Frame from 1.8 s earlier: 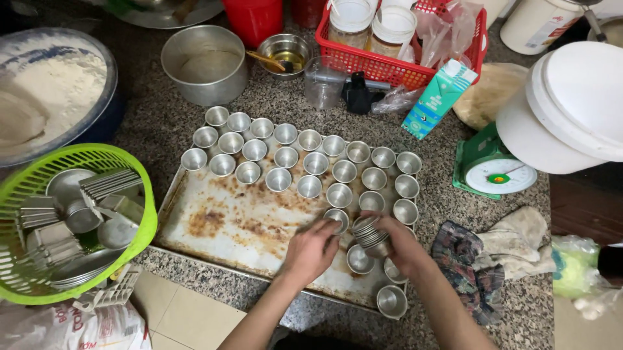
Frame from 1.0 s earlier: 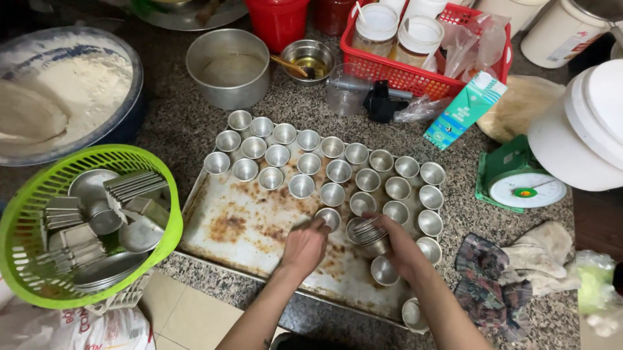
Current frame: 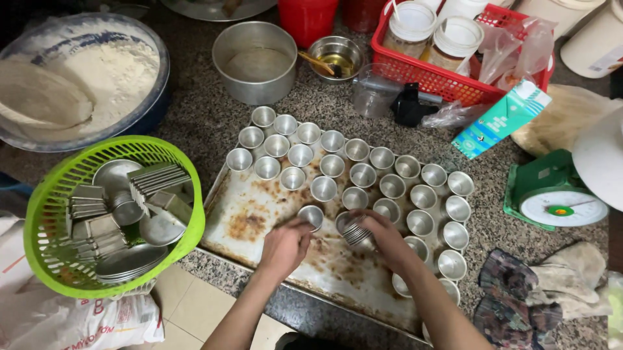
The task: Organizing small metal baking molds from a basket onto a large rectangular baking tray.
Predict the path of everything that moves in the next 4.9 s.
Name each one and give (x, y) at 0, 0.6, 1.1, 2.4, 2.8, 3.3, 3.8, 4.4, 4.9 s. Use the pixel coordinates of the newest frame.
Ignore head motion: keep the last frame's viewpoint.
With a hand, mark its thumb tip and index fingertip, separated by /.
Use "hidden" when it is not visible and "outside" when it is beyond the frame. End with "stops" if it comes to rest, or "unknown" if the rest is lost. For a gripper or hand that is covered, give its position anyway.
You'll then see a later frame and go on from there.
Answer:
stack of small round metal molds: (358, 234) (341, 231) (325, 228) (299, 228) (302, 223) (300, 226) (297, 226) (290, 223) (297, 226)
left hand: (311, 235)/(316, 232) (322, 237)/(325, 221) (276, 221)/(281, 223) (283, 247)/(292, 238) (252, 211)/(255, 211) (251, 207)/(257, 204) (252, 209)/(257, 196) (232, 204)/(237, 199) (228, 199)/(230, 189)
right hand: (355, 221)/(344, 211) (342, 221)/(333, 208) (324, 213)/(315, 207) (289, 231)/(285, 212) (294, 210)/(292, 203) (298, 214)/(289, 206) (294, 214)/(284, 206) (286, 210)/(278, 198) (289, 212)/(283, 202)

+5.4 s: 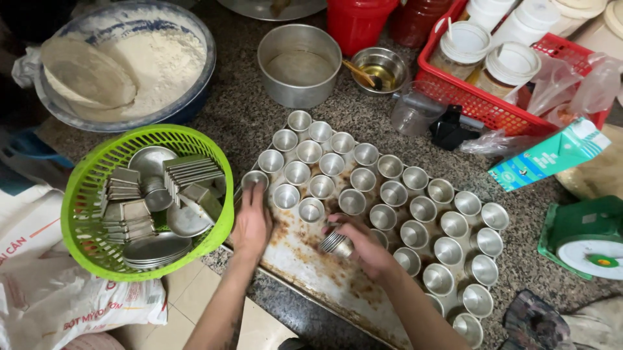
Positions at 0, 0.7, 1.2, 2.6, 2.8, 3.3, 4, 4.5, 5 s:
stack of small round metal molds: (336, 243) (401, 294) (496, 321) (432, 292) (443, 284) (394, 289) (385, 266) (355, 270) (349, 264)
small round metal mold: hidden (373, 270) (398, 295) stops
left hand: (264, 211)/(265, 185) (373, 296)/(378, 292) (403, 326)/(406, 324) (370, 299)/(369, 298) (365, 296)/(366, 289) (376, 298)/(386, 285) (325, 276)/(330, 273) (333, 285)/(341, 261) (296, 262)/(298, 262)
right hand: (333, 229)/(326, 217) (402, 284)/(393, 256) (521, 303)/(490, 293) (441, 277)/(430, 260) (461, 268)/(437, 259) (396, 290)/(385, 258) (390, 252)/(381, 238) (359, 270)/(353, 242) (348, 256)/(342, 238)

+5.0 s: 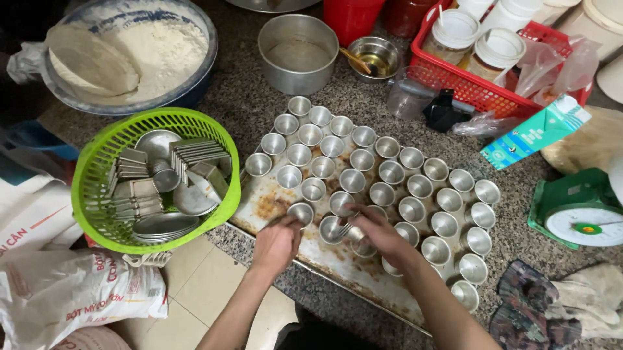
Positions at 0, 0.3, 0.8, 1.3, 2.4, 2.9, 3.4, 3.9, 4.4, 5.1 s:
green plastic basket of molds: (156, 180) (156, 180) (156, 180) (156, 180) (156, 180) (156, 180) (156, 180) (165, 180) (162, 197) outside
stack of small round metal molds: (351, 228) (350, 229) (323, 225) (322, 213) (304, 219) (305, 227) (306, 230) (304, 230) (299, 231) (151, 193)
left hand: (301, 231)/(302, 232) (301, 228)/(306, 223) (312, 245)/(319, 228) (284, 224)/(289, 220) (274, 237)/(282, 217) (231, 224)/(234, 224) (210, 233)/(216, 243) (152, 239)/(164, 238) (143, 263)/(156, 258) outside
right hand: (350, 220)/(344, 206) (350, 215)/(342, 205) (318, 229)/(311, 203) (315, 223)/(310, 197) (297, 229)/(293, 201) (296, 223)/(293, 207) (305, 225)/(293, 209) (304, 221)/(295, 205) (304, 223)/(288, 214) (154, 188)/(148, 180)

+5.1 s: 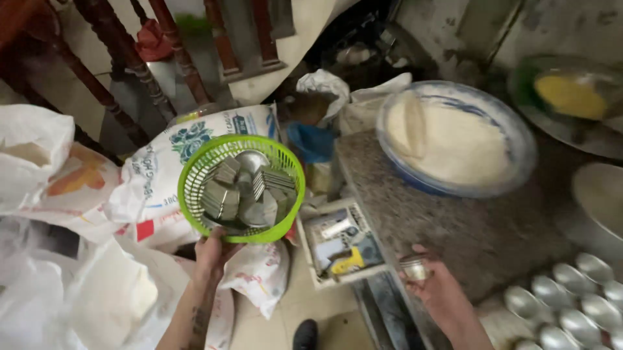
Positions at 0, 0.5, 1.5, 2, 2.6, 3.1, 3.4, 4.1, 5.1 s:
green plastic basket of molds: (241, 190) (234, 130) (235, 131) (235, 131) (235, 131) (235, 131) (235, 131) hidden hidden
stack of small round metal molds: (416, 267) (343, 207) (324, 182) (326, 172) (487, 298) outside outside outside outside
second stack of small round metal molds: hidden hidden (230, 106) (262, 110) hidden hidden hidden hidden hidden
small round metal mold: hidden hidden hidden hidden hidden hidden (510, 338) (492, 332) (487, 339)
left hand: (221, 233)/(228, 234) (214, 155)/(220, 155) (227, 104)/(227, 95) (253, 105)/(256, 99) (469, 276)/(474, 258) outside outside outside outside
right hand: (428, 269)/(415, 251) (349, 201)/(346, 197) (328, 172)/(327, 175) (320, 181)/(335, 155) (475, 310)/(486, 272) outside outside outside outside

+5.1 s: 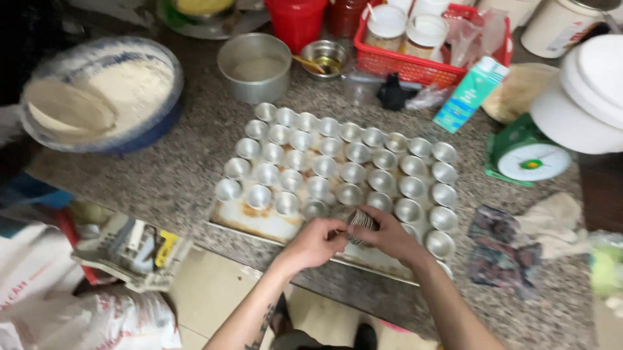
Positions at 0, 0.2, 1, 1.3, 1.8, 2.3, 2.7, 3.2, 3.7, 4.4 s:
stack of small round metal molds: (361, 226) (410, 251) (485, 287) (481, 285) (439, 285) (439, 270) (451, 278) (437, 279) (404, 261) (423, 267)
small round metal mold: hidden hidden (410, 280) (413, 280) (418, 283) (424, 286) stops
small round metal mold: hidden hidden hidden hidden hidden (387, 268) (387, 274) (397, 277) stops
small round metal mold: hidden hidden hidden hidden hidden hidden hidden hidden (377, 260) (364, 264)
left hand: (342, 243)/(350, 238) (392, 270)/(400, 264) (413, 304)/(415, 294) (414, 307)/(421, 289) (423, 301)/(432, 288) (394, 293)/(395, 291) (388, 298)/(391, 288) (404, 297)/(405, 279) (371, 277)/(375, 267) (360, 286)/(365, 275)
right hand: (350, 229)/(354, 211) (401, 256)/(399, 234) (492, 265)/(470, 268) (488, 265)/(467, 268) (431, 285)/(424, 267) (435, 262)/(431, 259) (446, 260)/(441, 267) (431, 264)/(427, 265) (401, 264)/(399, 254) (418, 246)/(414, 253)

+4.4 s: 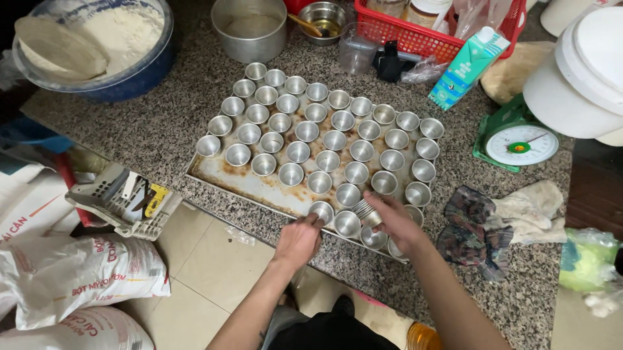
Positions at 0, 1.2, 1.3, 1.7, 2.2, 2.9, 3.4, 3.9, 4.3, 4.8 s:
stack of small round metal molds: (368, 213) (346, 199) (345, 200) (326, 197) (302, 192) (310, 190) (277, 188) (283, 181) (268, 185) (259, 179)
small round metal mold: hidden hidden hidden hidden (264, 183) (272, 193) (265, 192) (256, 191) stops
left hand: (314, 233)/(322, 224) (292, 223)/(295, 219) (292, 222)/(296, 218) (293, 211)/(301, 195) (269, 200)/(274, 197) (267, 214)/(275, 204) (264, 198)/(272, 191) (238, 202)/(245, 198) (244, 198)/(251, 184) (210, 185)/(218, 184)
right hand: (363, 191)/(364, 201) (341, 179)/(349, 185) (338, 178)/(346, 185) (318, 182)/(328, 184) (296, 184)/(299, 177) (307, 175)/(308, 172) (275, 187)/(276, 172) (282, 171)/(281, 161) (265, 178)/(268, 164) (256, 172)/(258, 161)

